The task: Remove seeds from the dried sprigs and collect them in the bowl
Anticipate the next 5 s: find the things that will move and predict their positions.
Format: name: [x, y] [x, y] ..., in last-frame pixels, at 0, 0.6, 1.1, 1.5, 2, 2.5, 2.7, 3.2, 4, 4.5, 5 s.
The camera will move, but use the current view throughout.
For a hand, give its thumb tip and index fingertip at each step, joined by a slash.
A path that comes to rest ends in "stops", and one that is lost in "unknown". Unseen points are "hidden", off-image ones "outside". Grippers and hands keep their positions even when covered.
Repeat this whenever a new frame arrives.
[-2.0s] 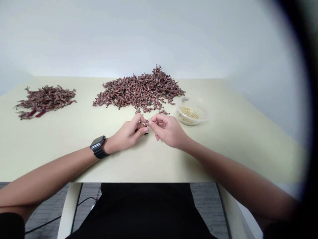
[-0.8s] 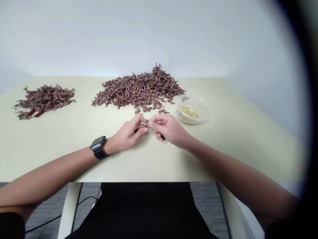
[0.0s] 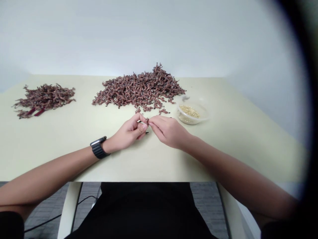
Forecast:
right hand: [153, 125]/[150, 128] [149, 126]/[154, 129] [150, 123]/[152, 129] [151, 125]/[151, 124] [151, 122]/[151, 124] [147, 122]/[149, 124] [150, 122]/[151, 124] [153, 124]/[149, 125] [150, 119]/[151, 122] [150, 121]/[151, 123] [151, 123]/[151, 125]

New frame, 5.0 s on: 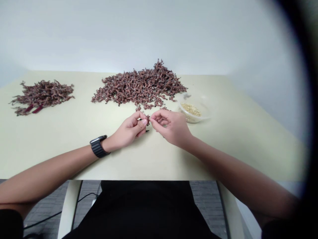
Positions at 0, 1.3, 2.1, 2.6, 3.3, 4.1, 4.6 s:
left hand: [148, 121]/[146, 124] [148, 125]/[145, 123] [146, 128]/[147, 123] [148, 126]/[145, 123] [149, 126]/[145, 125] [148, 122]/[146, 122] [146, 122]/[145, 118]
right hand: [151, 121]/[152, 123] [150, 121]/[151, 123] [148, 122]/[152, 127] [151, 122]/[151, 125] [151, 123]/[154, 129] [153, 122]/[151, 120] [155, 115]/[157, 121]

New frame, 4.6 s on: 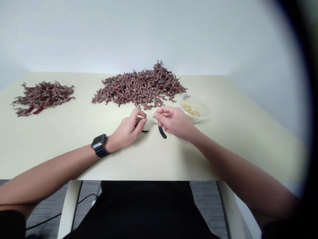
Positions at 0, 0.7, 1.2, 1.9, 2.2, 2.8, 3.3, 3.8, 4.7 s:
small reddish-brown sprig: [145, 116] [138, 109] [132, 106] [141, 113] [142, 113] [141, 111] [140, 112] [132, 106] [144, 115]
black-handled pliers with silver jaws: [161, 129] [161, 123] [155, 106] [149, 115] [149, 114] [157, 112] [163, 105] [165, 110] [151, 117]
left hand: [146, 122]/[145, 118] [137, 109]/[137, 107] [133, 102]/[131, 104] [147, 114]/[142, 116] [147, 114]/[141, 115] [146, 113]/[140, 113] [144, 112]/[138, 113] [135, 105]/[130, 106] [148, 118]/[143, 115]
right hand: [155, 116]/[157, 121] [161, 133]/[168, 133] [164, 110]/[166, 117] [156, 111]/[157, 116] [145, 127]/[153, 109] [154, 117]/[155, 116] [160, 109]/[157, 119] [161, 111]/[161, 114] [148, 124]/[153, 113]

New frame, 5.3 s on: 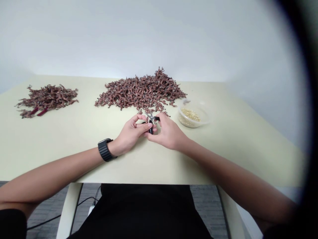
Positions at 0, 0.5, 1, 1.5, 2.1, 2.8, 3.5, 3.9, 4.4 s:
small reddish-brown sprig: [147, 120] [143, 116] [146, 119] [142, 115] stops
left hand: [152, 124]/[147, 120] [148, 120]/[142, 117] [151, 123]/[146, 119] [145, 116]/[140, 115] [145, 116]/[140, 115] [144, 117]/[139, 113] [144, 116]/[139, 115] stops
right hand: [147, 134]/[155, 121] [155, 124]/[155, 120] [153, 124]/[154, 118] [154, 126]/[153, 116] [154, 125]/[152, 117] [155, 121]/[152, 122] [155, 126]/[154, 117] stops

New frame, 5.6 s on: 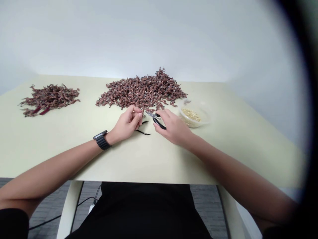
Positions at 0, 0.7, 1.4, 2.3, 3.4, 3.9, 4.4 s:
right hand: [156, 124]/[155, 115] [156, 124]/[155, 115] [156, 121]/[155, 118] [156, 123]/[156, 115] [157, 118]/[152, 126] [156, 124]/[156, 115] [156, 124]/[156, 116]

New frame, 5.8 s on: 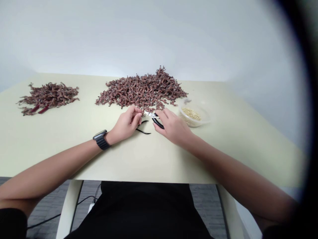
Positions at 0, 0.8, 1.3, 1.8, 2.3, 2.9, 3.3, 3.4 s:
right hand: [156, 123]/[156, 115] [156, 124]/[155, 116] [158, 115]/[152, 125] [157, 123]/[156, 112] [157, 122]/[156, 114] stops

